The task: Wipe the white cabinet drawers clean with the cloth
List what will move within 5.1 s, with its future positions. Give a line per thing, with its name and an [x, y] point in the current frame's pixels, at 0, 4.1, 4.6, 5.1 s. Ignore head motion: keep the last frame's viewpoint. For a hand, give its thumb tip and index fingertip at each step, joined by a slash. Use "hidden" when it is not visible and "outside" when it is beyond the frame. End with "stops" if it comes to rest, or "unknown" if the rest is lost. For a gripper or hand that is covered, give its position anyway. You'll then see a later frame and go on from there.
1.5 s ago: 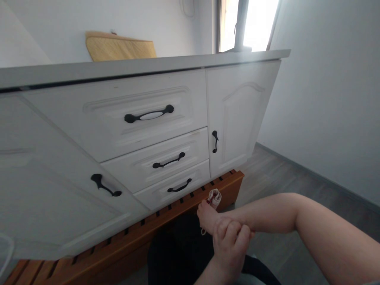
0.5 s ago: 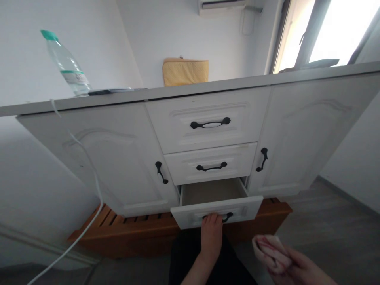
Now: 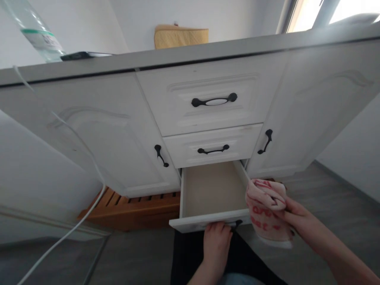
pink cloth with red print: [268, 211] [197, 210] [212, 196] [226, 184]
white bottom drawer with black handle: [214, 212] hidden hidden [223, 209]
right hand: [270, 205]/[259, 191] [201, 207]/[195, 206] unknown

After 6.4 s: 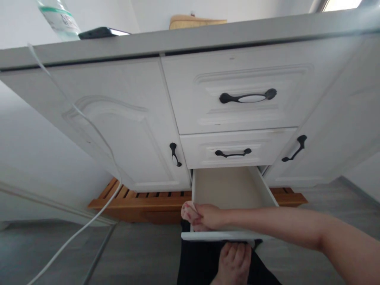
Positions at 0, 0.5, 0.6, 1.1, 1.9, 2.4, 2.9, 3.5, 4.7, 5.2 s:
pink cloth with red print: [191, 214] [229, 239] [251, 239] [324, 241] [265, 170] [189, 176] [255, 179] [206, 172] [261, 172] [248, 192]
white bottom drawer with black handle: [233, 218] [235, 217] [232, 218] [233, 202] [228, 179] stops
left hand: [244, 255]/[250, 246] [240, 256]/[247, 248] [239, 255]/[247, 248] [236, 223]/[241, 214] [192, 223]/[195, 210] [195, 220]/[193, 211] [194, 219]/[193, 211] [194, 220]/[192, 211] [194, 219]/[192, 211] [192, 221]/[192, 212]
right hand: [192, 226]/[187, 216] [240, 236]/[236, 251] [261, 239]/[258, 254] [331, 242]/[319, 234] [261, 176]/[263, 166] [187, 182]/[178, 177] [256, 183]/[247, 178] [208, 181]/[200, 174] [266, 178]/[261, 170] [255, 197]/[249, 189]

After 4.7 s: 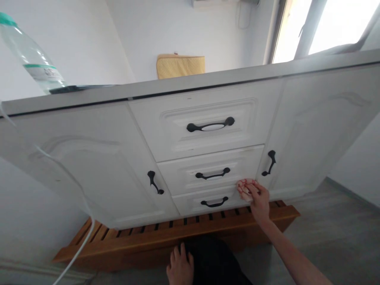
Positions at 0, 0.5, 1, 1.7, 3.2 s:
pink cloth with red print: [247, 189] [239, 213] [266, 260] [279, 255] [284, 262]
left hand: [184, 257]/[182, 246] [182, 261]/[182, 247] [248, 252]/[243, 239] [276, 255]/[270, 234] [277, 244]/[274, 240]
right hand: [252, 195]/[247, 187] [246, 219]/[240, 210] [269, 246]/[256, 229] [277, 272]/[265, 237] [294, 280]/[288, 258]

